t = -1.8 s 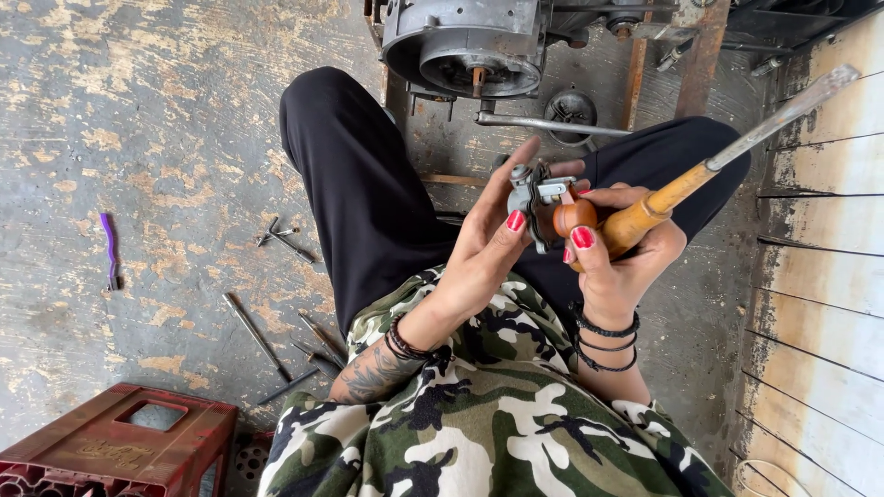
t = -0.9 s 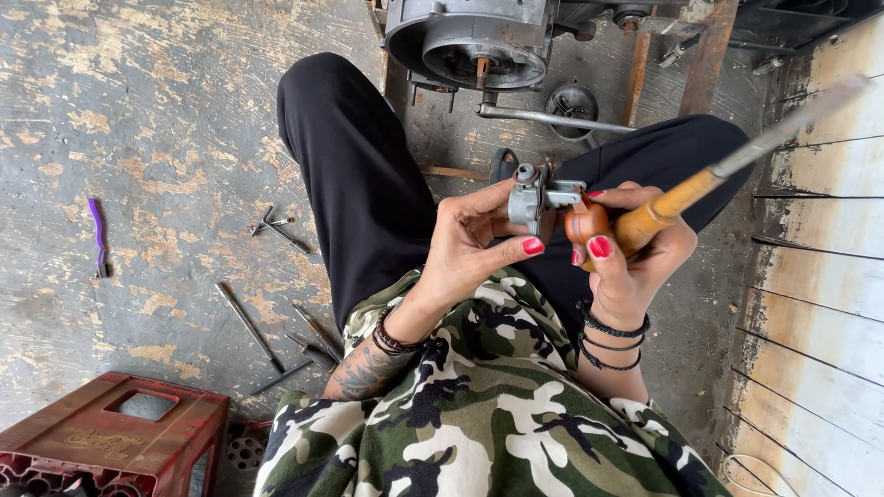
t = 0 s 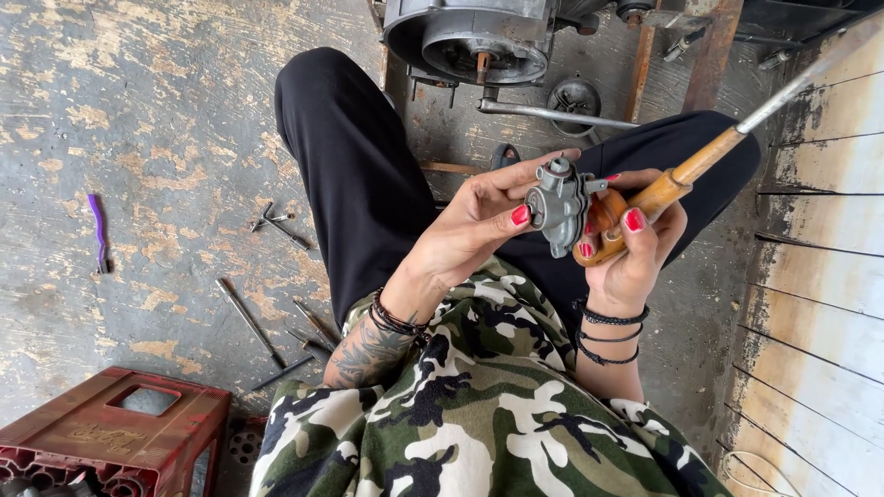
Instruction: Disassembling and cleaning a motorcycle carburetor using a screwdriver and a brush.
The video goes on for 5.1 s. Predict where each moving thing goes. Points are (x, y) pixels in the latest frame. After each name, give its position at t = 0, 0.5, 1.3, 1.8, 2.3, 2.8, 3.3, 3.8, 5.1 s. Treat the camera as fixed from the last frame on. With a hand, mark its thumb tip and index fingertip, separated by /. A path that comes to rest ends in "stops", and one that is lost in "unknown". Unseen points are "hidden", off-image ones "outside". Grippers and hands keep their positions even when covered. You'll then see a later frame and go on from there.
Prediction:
grey carburetor cover with orange float: (564, 207) (555, 191) (568, 199) (557, 197) (557, 196) (547, 194) (562, 200) (564, 207) (544, 210)
wooden-handled flathead screwdriver: (722, 145) (674, 144) (686, 145) (660, 148) (662, 139) (643, 139) (671, 141) (680, 148) (656, 149)
left hand: (534, 210)/(569, 154) (553, 218)/(544, 151) (562, 227)/(563, 161) (548, 223)/(548, 165) (549, 226)/(551, 166) (539, 221)/(541, 162) (554, 229)/(549, 166) (564, 238)/(555, 173) (538, 232)/(535, 176)
right hand: (636, 210)/(626, 179) (589, 220)/(588, 180) (584, 228)/(590, 192) (572, 224)/(582, 191) (565, 218)/(582, 184) (557, 216)/(576, 185) (585, 219)/(585, 188) (592, 228)/(593, 192) (566, 230)/(569, 201)

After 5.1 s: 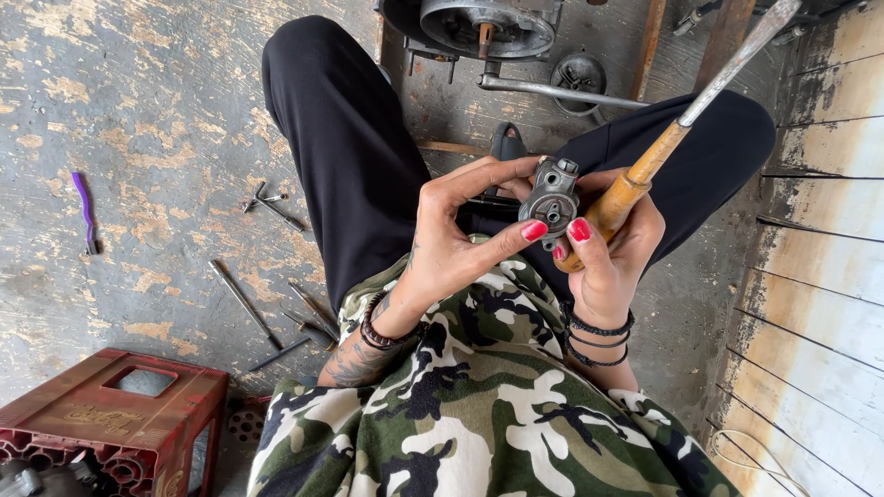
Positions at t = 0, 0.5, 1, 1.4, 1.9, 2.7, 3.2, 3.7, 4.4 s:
grey carburetor cover with orange float: (551, 199) (538, 201) (555, 200) (568, 207) (567, 209) (565, 238) (569, 261) (570, 244) (563, 257)
wooden-handled flathead screwdriver: (674, 134) (652, 148) (674, 145) (704, 146) (707, 141) (667, 145) (648, 141) (663, 148) (651, 150)
left hand: (546, 224)/(543, 163) (529, 212)/(529, 171) (544, 217)/(542, 171) (560, 240)/(554, 177) (549, 223)/(565, 241) (551, 283)/(575, 251) (562, 261)/(574, 259) (546, 255)/(578, 252) (534, 259)/(563, 261)
right hand: (574, 221)/(577, 188) (559, 225)/(568, 193) (564, 231)/(578, 186) (581, 235)/(598, 187) (569, 243)/(586, 186) (583, 262)/(582, 217) (581, 257)/(574, 218) (582, 263)/(579, 217) (573, 271)/(569, 223)

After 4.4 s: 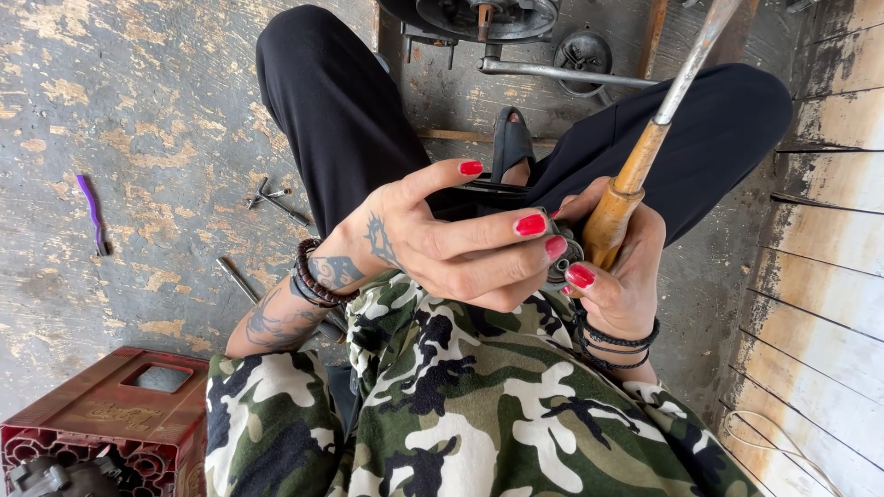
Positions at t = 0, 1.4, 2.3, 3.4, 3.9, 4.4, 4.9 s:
grey carburetor cover with orange float: (562, 251) (561, 204) (552, 209) (540, 213) (535, 206) (535, 202) (541, 208)
wooden-handled flathead screwdriver: (653, 135) (709, 164) (628, 157) (585, 175) (582, 176) (612, 156) (619, 151)
left hand: (531, 256)/(561, 256) (545, 228)/(537, 174) (538, 232)/(542, 178) (532, 232)/(541, 185) (529, 242)/(525, 172) (518, 235)/(526, 164) (542, 231)/(554, 182)
right hand: (573, 266)/(569, 214) (565, 240)/(592, 202) (573, 222)/(583, 206) (557, 218)/(610, 235) (558, 209)/(574, 226) (567, 211)/(581, 233) (565, 221)/(577, 237)

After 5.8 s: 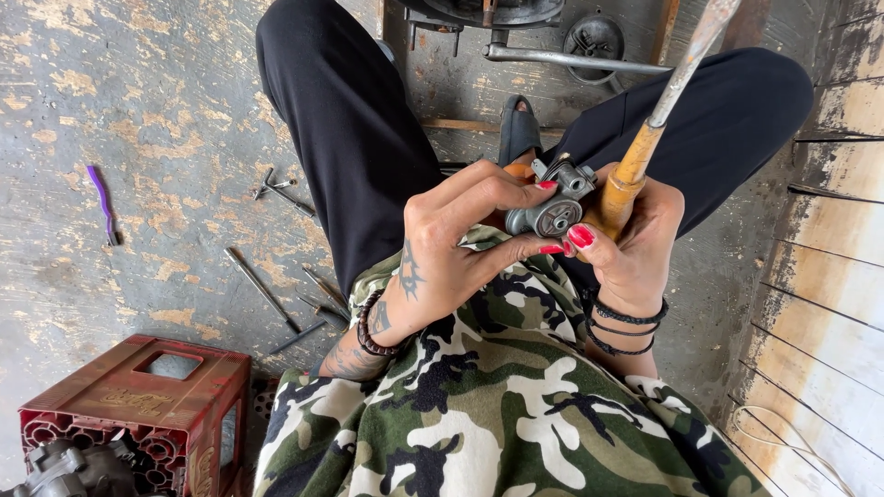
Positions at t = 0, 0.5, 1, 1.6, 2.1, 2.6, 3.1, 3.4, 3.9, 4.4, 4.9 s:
grey carburetor cover with orange float: (552, 199) (555, 206) (558, 207) (572, 215) (562, 210) (500, 176) (444, 122) (432, 127) (465, 168) (462, 178) (438, 192)
wooden-handled flathead screwdriver: (648, 138) (673, 148) (698, 151) (738, 150) (738, 156) (663, 120) (533, 98) outside (472, 104) (419, 146) (386, 142)
left hand: (556, 251)/(544, 193) (558, 258)/(549, 193) (553, 252)/(537, 187) (536, 231)/(557, 230) (531, 222)/(557, 224) (480, 207)/(498, 163) (422, 155)/(455, 117) (415, 158)/(432, 140) (445, 195)/(469, 152) (459, 212)/(453, 167) (442, 221)/(432, 180)
right hand: (576, 224)/(584, 200) (586, 239)/(596, 195) (596, 237)/(594, 198) (630, 246)/(620, 194) (618, 212)/(642, 202) (657, 203)/(582, 169) (528, 164)/(552, 130) (633, 47)/outside (487, 180)/(503, 143) (456, 221)/(492, 150) (446, 230)/(443, 169)

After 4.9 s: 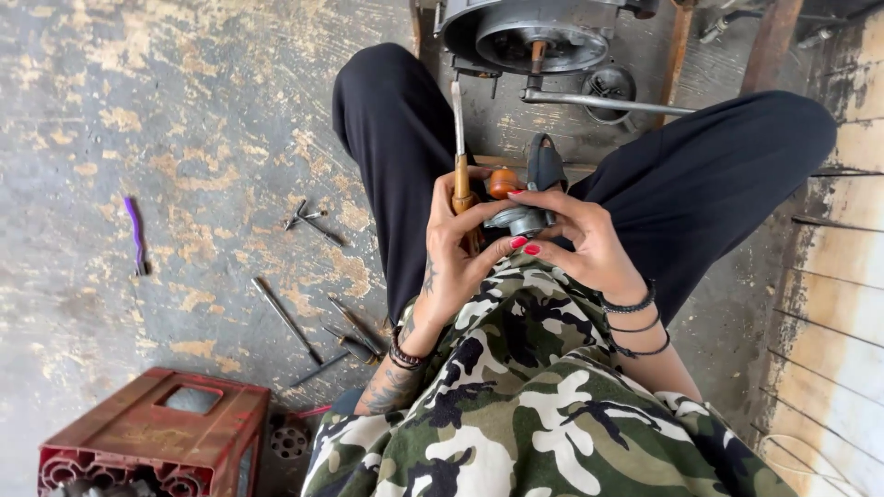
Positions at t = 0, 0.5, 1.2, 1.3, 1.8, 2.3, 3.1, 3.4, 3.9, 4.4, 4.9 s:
grey carburetor cover with orange float: (515, 211) (531, 180) (542, 138) (550, 131) (564, 122) (528, 125) (642, 86) (599, 74) (551, 92) (538, 83) (586, 104)
wooden-handled flathead screwdriver: (461, 168) (423, 162) (346, 231) (352, 243) (343, 225) (341, 201) hidden hidden hidden hidden hidden
red-handled brush: hidden hidden hidden hidden hidden outside outside outside outside outside (741, 60)
left hand: (525, 236)/(516, 200) (483, 204)/(471, 163) (365, 229)/(362, 218) (370, 236)/(359, 227) (358, 210)/(343, 211) (314, 101)/(297, 84) (629, 125)/(615, 80) (604, 95)/(585, 69) (541, 102)/(538, 82) (514, 102)/(528, 86) (564, 135)/(596, 58)
right hand: (519, 247)/(515, 192) (534, 209)/(535, 168) (541, 162)/(548, 127) (544, 157)/(555, 120) (556, 143)/(560, 108) (526, 156)/(526, 119) (641, 110)/(668, 49) (692, 60)/(697, 8) outside outside (691, 122)/(748, 16)

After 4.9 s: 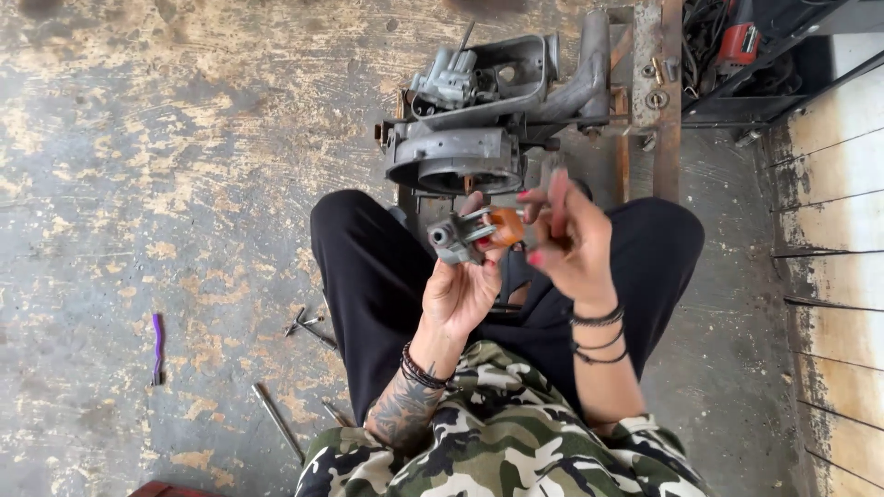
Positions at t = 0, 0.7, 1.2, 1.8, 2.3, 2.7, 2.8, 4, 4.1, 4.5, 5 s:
grey carburetor cover with orange float: (467, 233) (500, 343) (478, 373) (491, 352) (473, 349) (462, 348) (463, 347) (480, 316) (479, 318) (475, 315) (471, 317)
red-handled brush: (557, 200) (587, 361) (662, 416) (649, 384) (634, 368) (619, 373) (622, 376) (578, 403) (582, 403) (584, 400) (586, 283)
left hand: (445, 260)/(477, 198) (508, 380)/(503, 332) (473, 420)/(487, 358) (491, 390)/(491, 377) (482, 398)/(479, 357) (458, 390)/(472, 329) (458, 390)/(473, 326) (457, 369)/(463, 299) (475, 360)/(462, 299) (470, 357)/(461, 278) (493, 358)/(447, 280)
right hand: (528, 247)/(547, 173) (486, 375)/(510, 349) (527, 394)/(540, 347) (548, 379)/(563, 322) (528, 368)/(541, 318) (520, 381)/(528, 323) (523, 384)/(530, 324) (498, 335)/(514, 325) (495, 341)/(513, 326) (490, 340)/(508, 332) (576, 310)/(584, 319)

